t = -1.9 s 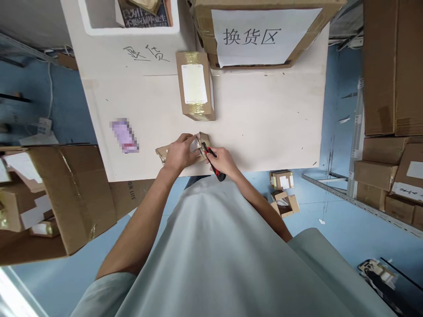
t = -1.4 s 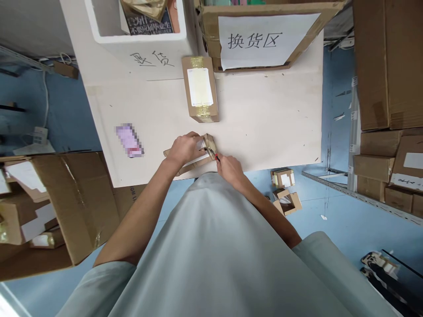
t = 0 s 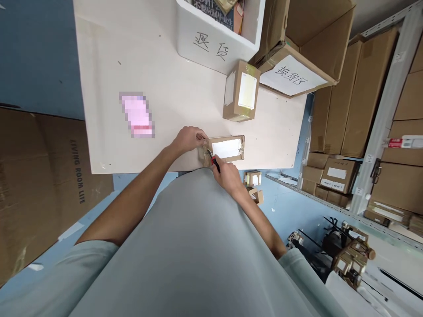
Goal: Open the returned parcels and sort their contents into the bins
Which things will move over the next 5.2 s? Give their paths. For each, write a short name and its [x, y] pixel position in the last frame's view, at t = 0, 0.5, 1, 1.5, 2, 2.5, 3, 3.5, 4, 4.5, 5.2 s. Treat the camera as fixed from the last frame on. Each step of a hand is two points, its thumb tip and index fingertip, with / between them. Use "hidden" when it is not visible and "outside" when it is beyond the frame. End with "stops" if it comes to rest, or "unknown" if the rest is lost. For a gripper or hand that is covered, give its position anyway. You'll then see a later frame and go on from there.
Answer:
small cardboard shipping box: [223, 150] [221, 150] [223, 151] [217, 142] [217, 138] [215, 140] [217, 146] [216, 145] [219, 143] stops
red and black utility knife: [215, 162] [201, 164] [214, 167] [252, 151] [269, 149] stops
left hand: [207, 143]/[208, 141] [206, 142]/[208, 142] [204, 140]/[208, 141] [198, 133]/[201, 132] [210, 141]/[211, 133] [207, 126]/[208, 124] [208, 137]/[207, 130] [213, 150]/[214, 134] [213, 155]/[215, 154] [206, 156]/[210, 154] [210, 158]/[207, 147]
right hand: [215, 166]/[214, 157] [207, 163]/[207, 163] [218, 167]/[216, 164] [247, 155]/[250, 147] [235, 146]/[232, 139] [229, 150]/[225, 143] [228, 158]/[230, 154] [220, 153]/[220, 151] [237, 146]/[234, 145] [239, 153]/[238, 150] [235, 155]/[233, 151]

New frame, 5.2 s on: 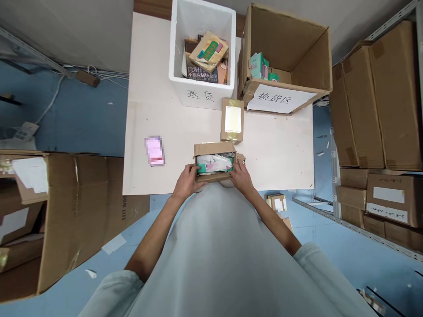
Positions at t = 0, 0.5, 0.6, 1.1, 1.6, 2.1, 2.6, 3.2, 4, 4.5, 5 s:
crumpled white packing paper: [217, 163] [217, 163] [213, 169] [215, 171] [213, 165] [202, 131] [204, 137] stops
green product box: [214, 166] [214, 166] [214, 166] [214, 166] [214, 166] [214, 166] [212, 170] [215, 169] [223, 148] [215, 148] [225, 159]
left hand: [203, 180]/[201, 170] [204, 182]/[202, 174] [209, 178]/[207, 169] [211, 172]/[214, 167] [204, 165]/[215, 159] [195, 135]/[201, 123] [210, 172]/[215, 167] [213, 174]/[218, 167] [224, 148]/[214, 139] [210, 139]/[201, 130] [203, 144]/[212, 150]
right hand: [230, 176]/[229, 172] [225, 180]/[225, 176] [221, 177]/[222, 170] [220, 170]/[218, 170] [219, 165]/[213, 161] [207, 135]/[203, 123] [222, 167]/[218, 166] [225, 171]/[222, 169] [214, 173]/[233, 148] [221, 167]/[250, 142] [231, 166]/[249, 151]

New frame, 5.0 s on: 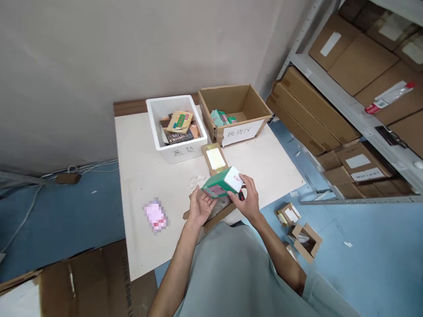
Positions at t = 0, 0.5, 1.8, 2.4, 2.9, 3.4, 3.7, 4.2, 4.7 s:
green product box: [222, 183] [254, 181] [273, 175] [277, 174] [278, 181] [281, 179] [280, 178] [278, 182] [264, 178]
left hand: [201, 185]/[210, 187] [245, 201]/[242, 189] [261, 157]/[250, 152] [261, 162]/[259, 167] [249, 168]/[244, 180] [255, 173]/[247, 178] [251, 171]/[248, 175] [251, 189]/[246, 180] [223, 148]/[210, 148]
right hand: [229, 191]/[237, 174] [260, 177]/[266, 164] [263, 198]/[255, 176] [263, 197]/[253, 177] [266, 201]/[252, 184] [270, 198]/[252, 187] [271, 197]/[252, 185] [273, 196]/[258, 192] [260, 188]/[254, 177]

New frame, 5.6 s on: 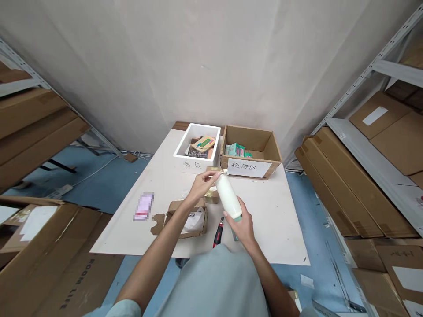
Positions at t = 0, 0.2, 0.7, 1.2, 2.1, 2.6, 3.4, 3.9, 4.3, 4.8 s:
green product box: [235, 231] [235, 231] [235, 231] [235, 231] [235, 231] [235, 231] [235, 231] [238, 206] [243, 210] [245, 214]
white bottle with metal cap: [227, 195] [227, 197] [230, 193] [233, 194] [228, 201] [227, 201] [227, 208] [217, 200] [221, 201] [226, 197]
left hand: [222, 173]/[222, 174] [218, 173]/[223, 172] [221, 176]/[221, 170] [224, 173]/[226, 174] [220, 177]/[224, 175] [223, 179]/[221, 181] [220, 196]/[217, 189] [213, 194]/[206, 188] [212, 189]/[210, 186] [220, 190]/[215, 183]
right hand: [225, 211]/[233, 197] [236, 208]/[226, 209] [241, 206]/[233, 200] [234, 213]/[242, 200] [244, 211]/[226, 216] [229, 220]/[236, 207] [242, 215]/[232, 217] [235, 228]/[243, 219] [242, 235]/[246, 222] [241, 238]/[246, 222]

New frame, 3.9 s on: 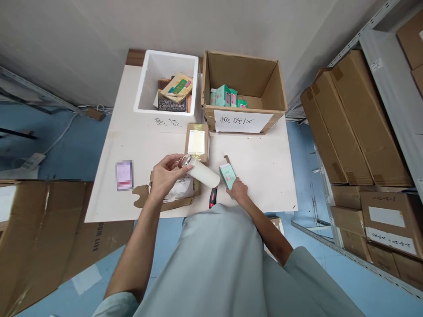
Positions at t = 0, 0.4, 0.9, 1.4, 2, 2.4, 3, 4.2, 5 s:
green product box: [229, 175] [234, 181] [234, 188] [229, 183] [222, 185] [224, 187] [225, 187] [221, 194] [220, 193]
white bottle with metal cap: [201, 172] [206, 172] [211, 168] [218, 175] [216, 176] hidden hidden hidden hidden
left hand: [194, 166]/[184, 157] [190, 160]/[189, 153] [202, 162]/[194, 150] [212, 171]/[205, 157] [219, 179]/[216, 167] [220, 182]/[222, 168] [219, 182]/[221, 171] [210, 174]/[209, 172] [212, 172]/[211, 174]
right hand: [227, 189]/[236, 180] [235, 196]/[239, 183] [234, 200]/[239, 185] [228, 197]/[234, 180] [222, 198]/[229, 180] [223, 199]/[229, 181] [222, 199]/[229, 181] [224, 204]/[225, 183] [224, 202]/[223, 186]

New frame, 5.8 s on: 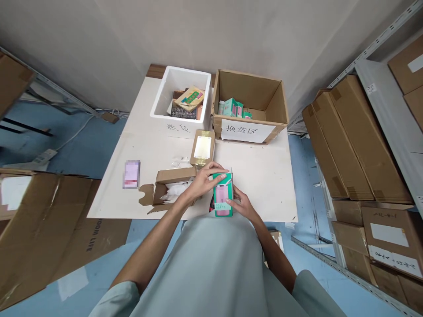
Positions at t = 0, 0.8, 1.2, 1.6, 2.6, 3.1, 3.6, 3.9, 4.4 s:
small cardboard shipping box: [174, 189] [174, 189] [174, 189] [174, 189] [185, 192] [184, 193] [184, 193] [184, 193] [188, 192]
crumpled white packing paper: [180, 162] [180, 162] [180, 162] [180, 162] [180, 162] [180, 172] [178, 172] [159, 173] [181, 189]
green product box: [223, 194] [227, 173] [237, 129] [242, 114] stops
left hand: [225, 174]/[229, 172] [230, 148]/[226, 146] [240, 118]/[233, 108] [218, 129]/[220, 127] [158, 185]/[165, 179] [179, 184]/[193, 167] [174, 177]/[176, 179] [157, 172]/[161, 173] [183, 199]/[187, 186]
right hand: [227, 199]/[224, 184] [233, 178]/[229, 169] [245, 130]/[241, 127] [240, 123]/[239, 122] [202, 191]/[208, 194] [193, 194]/[207, 191] [201, 197]/[214, 195] [204, 189]/[213, 183] [209, 196]/[210, 198]

